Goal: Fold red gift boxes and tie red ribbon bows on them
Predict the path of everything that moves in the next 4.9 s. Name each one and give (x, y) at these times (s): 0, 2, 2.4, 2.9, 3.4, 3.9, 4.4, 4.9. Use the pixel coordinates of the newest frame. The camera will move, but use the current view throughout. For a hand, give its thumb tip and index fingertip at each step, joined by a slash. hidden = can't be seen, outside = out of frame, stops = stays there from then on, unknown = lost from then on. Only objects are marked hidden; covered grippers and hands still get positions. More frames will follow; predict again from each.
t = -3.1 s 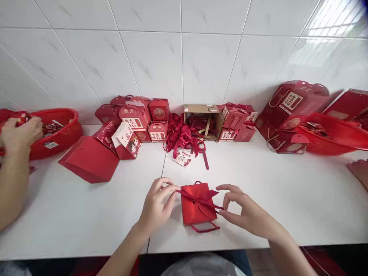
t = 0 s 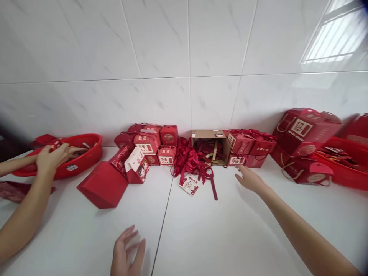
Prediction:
pink and red illustrated gift box: (137, 166) (137, 166) (137, 166) (137, 166) (137, 166) (137, 166) (195, 234) (197, 242)
tan handle strap: (215, 151) (201, 166) (182, 273) outside outside outside outside (188, 264)
right hand: (235, 173)/(234, 168) (209, 172)/(210, 174) (205, 265)/(194, 261) outside outside outside outside/(223, 275) (198, 259)/(196, 260)

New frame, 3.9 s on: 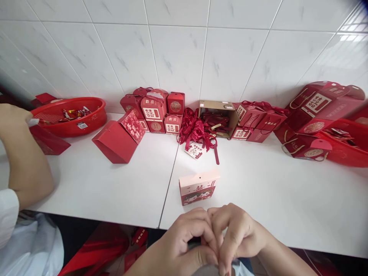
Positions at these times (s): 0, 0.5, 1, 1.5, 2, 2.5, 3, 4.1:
pink and red illustrated gift box: (198, 189) (199, 183) (200, 187) (201, 187) (198, 186) (209, 181) (212, 189) (215, 189)
tan handle strap: (215, 217) (211, 202) (197, 193) (196, 194) (199, 194) (198, 188) (198, 201) (200, 202)
left hand: (222, 254)/(216, 262) (194, 188)/(178, 167) (190, 185)/(192, 184) (192, 185)/(193, 185) (192, 190)/(194, 187) (182, 189)/(181, 188) (194, 187)/(196, 184) (201, 199)/(208, 194)
right hand: (226, 265)/outside (222, 204)/(223, 204) (204, 193)/(201, 194) (202, 189)/(200, 189) (202, 187)/(213, 171) (211, 187)/(220, 186) (209, 204)/(216, 199) (210, 202)/(216, 197)

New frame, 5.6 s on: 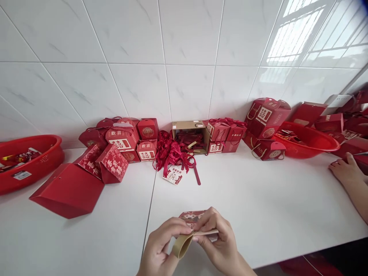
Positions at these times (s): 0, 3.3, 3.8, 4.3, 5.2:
pink and red illustrated gift box: (195, 225) (212, 112) (214, 114) stops
tan handle strap: (182, 245) (218, 103) (218, 103) (216, 106) (216, 106)
white illustrated card: (173, 175) (173, 175) (173, 175) (173, 175) (169, 191)
right hand: (193, 236)/(203, 237) (218, 109)/(218, 108) (217, 112)/(217, 112) (235, 118)/(239, 109) (207, 237)/(201, 227)

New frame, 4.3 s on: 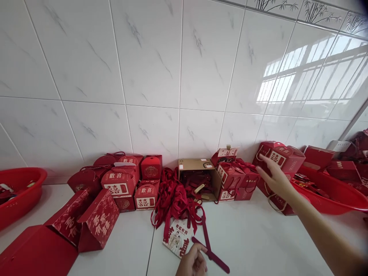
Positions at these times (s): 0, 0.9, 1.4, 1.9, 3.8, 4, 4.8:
red floral gift box: (99, 220) (99, 220) (100, 220) outside hidden outside hidden
white illustrated card: (178, 236) (176, 268) (180, 268) stops
left hand: (208, 265)/(207, 254) outside/(201, 273) (103, 225)/(65, 219) outside unknown
right hand: (256, 166)/(258, 155) outside outside outside (203, 185)/(205, 184) (206, 186)/(208, 184) unknown

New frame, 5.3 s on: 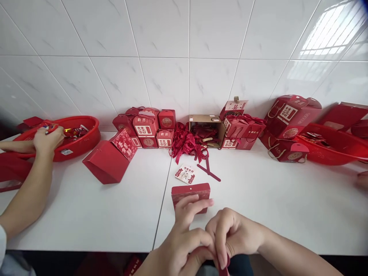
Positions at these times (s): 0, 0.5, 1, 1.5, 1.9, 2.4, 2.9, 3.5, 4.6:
red floral gift box: (191, 197) (197, 214) (206, 253) outside outside hidden hidden outside (170, 206)
dark red handle strap: (223, 264) (198, 203) (199, 224) (211, 263) outside outside outside outside (162, 194)
left hand: (205, 242)/(212, 249) (193, 194)/(193, 194) (202, 220)/(202, 218) (209, 265)/(198, 257) outside unknown
right hand: (225, 264)/(228, 274) (209, 205)/(205, 208) (210, 223)/(205, 224) (237, 261)/(247, 255) outside unknown

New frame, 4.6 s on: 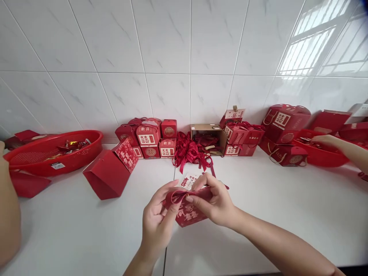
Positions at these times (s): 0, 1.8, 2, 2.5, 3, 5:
red floral gift box: (191, 207) (249, 113) stops
dark red handle strap: (178, 197) (248, 102) stops
white illustrated card: (189, 182) (189, 182) (189, 182) (191, 182) (194, 184) (196, 173)
dark red handle strap: (215, 177) (215, 177) (215, 177) (215, 178) (220, 176) (226, 166)
red floral gift box: (126, 154) (126, 154) (126, 154) (126, 154) (126, 154) (219, 209)
left hand: (181, 197)/(176, 182) (226, 185)/(231, 172) (231, 186)/(237, 181) (196, 188)/(198, 183) (192, 183)/(193, 174) (164, 170)/(165, 166)
right hand: (189, 198)/(199, 194) (273, 113)/(273, 111) (255, 139)/(259, 130) (220, 180)/(217, 177) (224, 178)/(223, 179) unknown

